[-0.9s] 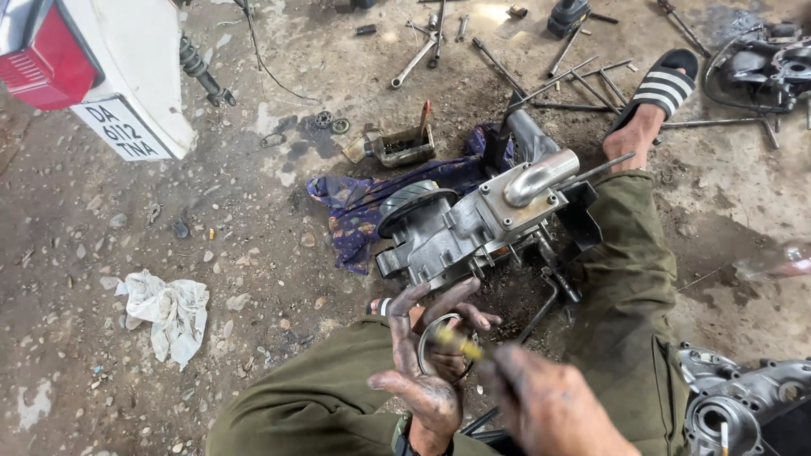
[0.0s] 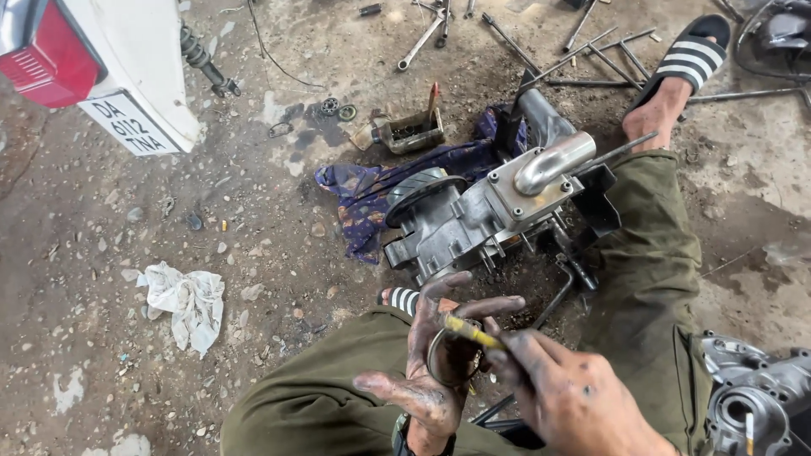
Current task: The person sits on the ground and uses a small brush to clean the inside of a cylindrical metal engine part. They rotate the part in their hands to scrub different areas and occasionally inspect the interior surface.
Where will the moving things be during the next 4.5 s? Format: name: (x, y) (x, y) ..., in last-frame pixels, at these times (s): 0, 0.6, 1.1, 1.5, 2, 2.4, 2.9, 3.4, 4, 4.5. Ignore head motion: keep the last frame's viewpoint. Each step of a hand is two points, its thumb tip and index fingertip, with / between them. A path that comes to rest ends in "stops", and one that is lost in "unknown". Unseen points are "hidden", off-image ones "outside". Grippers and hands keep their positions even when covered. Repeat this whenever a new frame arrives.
small yellow-handled brush: (478, 336) (469, 352) (473, 344) (472, 337) (507, 304) (516, 293) (500, 309) (468, 344) (468, 361) (488, 318)
ring-shaped metal engine part: (454, 355) (452, 350) (456, 350) (454, 347) (443, 332) (455, 331) (448, 324) (454, 332) (465, 338) (467, 332)
left hand: (361, 391)/(467, 284) (368, 404)/(455, 283) (369, 400)/(463, 279) (368, 400)/(453, 276) (358, 347)/(419, 284) (383, 344)/(448, 282) (399, 332)/(471, 299) (406, 373)/(489, 306) (424, 378)/(502, 304) (434, 375)/(507, 310)
right hand: (494, 383)/(497, 374) (489, 394)/(486, 389) (499, 381)/(504, 372) (486, 380)/(491, 378) (505, 329)/(495, 322) (484, 324)/(492, 311) (500, 343)/(508, 322) (486, 373)/(488, 369) (491, 379)/(496, 375) (511, 353)/(512, 353)

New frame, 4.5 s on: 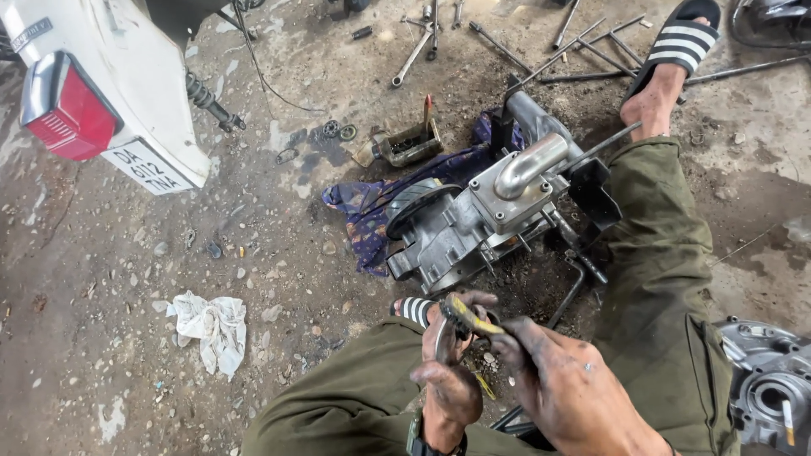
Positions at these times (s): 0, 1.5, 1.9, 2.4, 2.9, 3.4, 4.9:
small yellow-handled brush: (480, 324) (461, 353) (475, 354) (500, 319) (528, 313) (500, 319) (474, 348)
ring-shaped metal engine part: (451, 339) (462, 338) (466, 343) (481, 351) (475, 316) (455, 316) (461, 327)
left hand: (418, 383)/(492, 315) (411, 369)/(502, 311) (430, 369)/(489, 315) (442, 350)/(486, 322) (433, 316)/(473, 277) (456, 312)/(456, 275) (470, 325)/(474, 298)
right hand: (504, 357)/(506, 357) (491, 371)/(496, 365) (504, 363)/(505, 364) (508, 340)/(508, 327) (498, 335)/(495, 319) (511, 343)/(508, 330) (497, 372)/(492, 331)

